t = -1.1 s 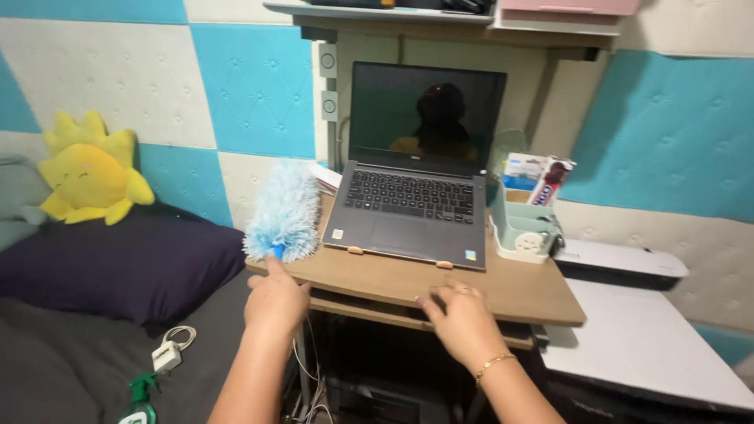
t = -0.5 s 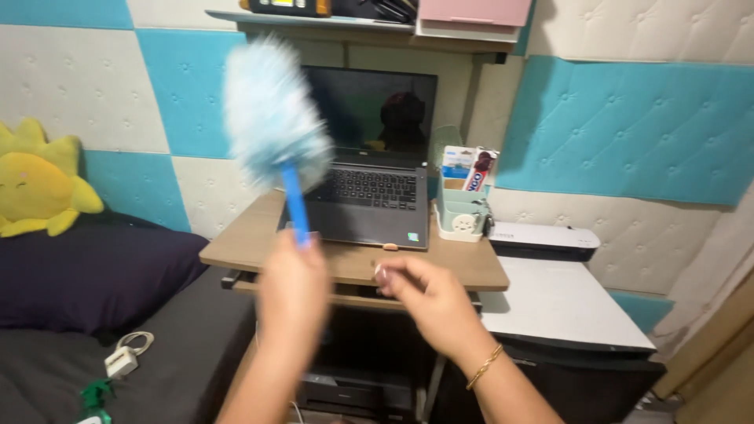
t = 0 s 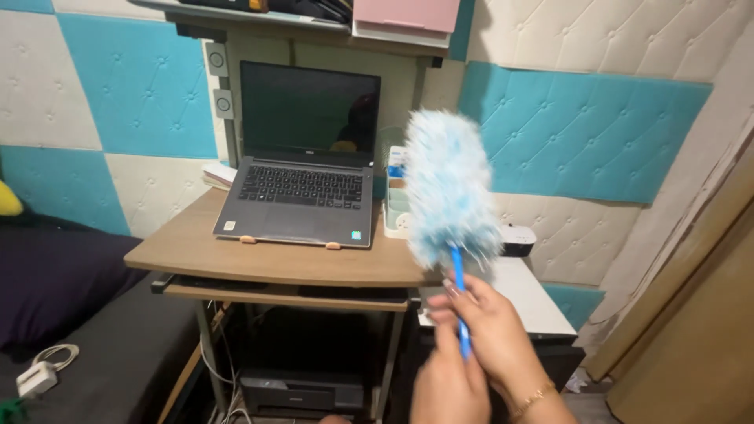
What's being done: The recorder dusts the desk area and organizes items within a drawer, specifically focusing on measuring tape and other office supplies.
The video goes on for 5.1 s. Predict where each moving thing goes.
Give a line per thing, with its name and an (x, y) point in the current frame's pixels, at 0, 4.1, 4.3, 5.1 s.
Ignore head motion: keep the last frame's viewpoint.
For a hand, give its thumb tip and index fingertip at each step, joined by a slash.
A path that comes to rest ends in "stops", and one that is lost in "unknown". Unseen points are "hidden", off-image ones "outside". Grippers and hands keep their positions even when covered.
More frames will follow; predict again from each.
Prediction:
fluffy blue duster: (449, 198) hidden (573, 264) (501, 228)
white and black laminator: (514, 240) (512, 267) (498, 286) (486, 287)
left hand: (474, 350)/(447, 308) (514, 301)/(494, 257) (504, 319)/(490, 266) (504, 319)/(490, 265)

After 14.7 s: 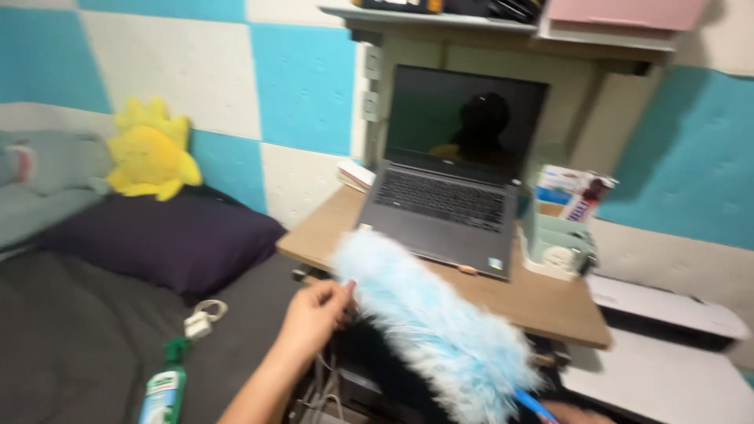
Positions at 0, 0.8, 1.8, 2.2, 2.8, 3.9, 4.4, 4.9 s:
fluffy blue duster: (438, 332) (205, 294) (250, 286) (250, 298) stops
left hand: (350, 285)/(347, 309) (256, 341)/(266, 347) (234, 313)/(227, 295) (282, 337)/(268, 334) outside/(516, 405) outside/(635, 423) outside outside
right hand: (531, 411)/(524, 392) (285, 392)/(289, 366) (382, 379)/(378, 369) (406, 398)/(405, 383) outside outside outside outside

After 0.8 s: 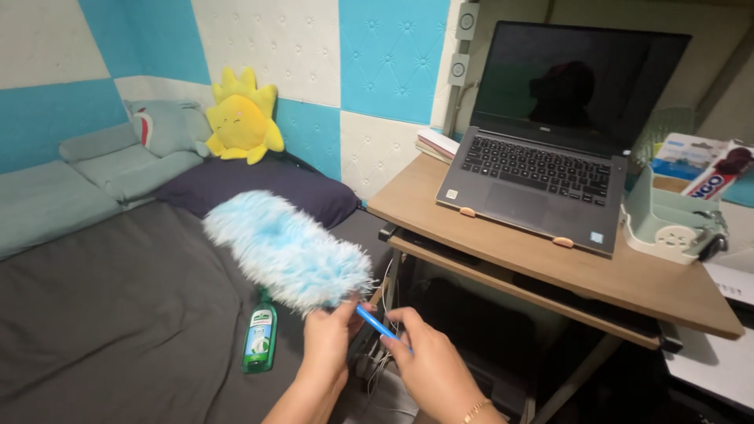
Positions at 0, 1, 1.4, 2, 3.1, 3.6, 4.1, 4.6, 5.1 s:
fluffy blue duster: (291, 253) (321, 252) (320, 264) stops
left hand: (356, 293)/(363, 299) (317, 272)/(310, 256) (358, 298)/(344, 295) outside/(609, 392) outside outside outside outside outside
right hand: (388, 340)/(389, 317) (453, 350)/(449, 340) (476, 371)/(475, 357) outside outside outside outside outside outside

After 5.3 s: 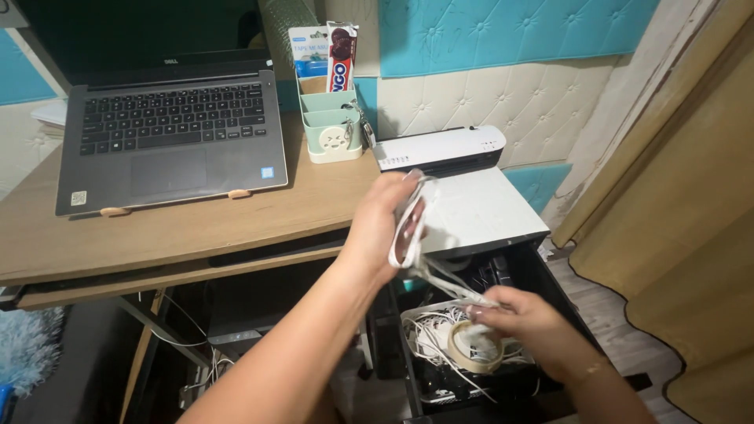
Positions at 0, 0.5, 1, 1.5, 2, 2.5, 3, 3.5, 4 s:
white measuring tape: (418, 236) (478, 281) (483, 284) (444, 260) (460, 291) (458, 294) (436, 224) (432, 221) (414, 218)
cream and yellow tape roll: (475, 346) (475, 346) (475, 346) (475, 346) (475, 346) (475, 346) (475, 346) (478, 327) (512, 315)
left hand: (416, 184)/(422, 185) (505, 280)/(483, 252) (514, 299)/(517, 280) (442, 235)/(456, 227) (456, 263)/(473, 269) (463, 269)/(475, 273) (438, 211)/(434, 197) (453, 240)/(453, 221) (474, 313)/(445, 319)
right hand: (475, 312)/(472, 319) (493, 271)/(486, 252) (496, 281)/(481, 251) (461, 319)/(453, 292) (474, 290)/(475, 273) (484, 284)/(489, 257) (504, 333)/(498, 322) (486, 369)/(485, 350) (511, 337)/(514, 329)

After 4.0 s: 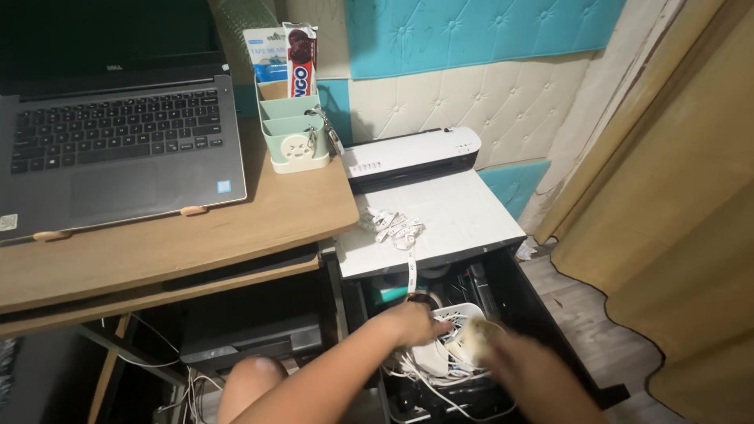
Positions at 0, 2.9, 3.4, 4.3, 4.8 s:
cream and yellow tape roll: (477, 342) (472, 349) (469, 339) (462, 309) (440, 345)
thin white tape roll: (421, 304) hidden hidden (428, 319) (400, 333)
white tape roll: (434, 271) (434, 271) (441, 274) (404, 272) (338, 385)
left hand: (450, 325)/(421, 331) (429, 273)/(426, 274) (433, 266)/(442, 276) (438, 281)/(457, 294) (434, 337)/(445, 329)
right hand: (486, 353)/(489, 344) (466, 377)/(471, 373) unknown

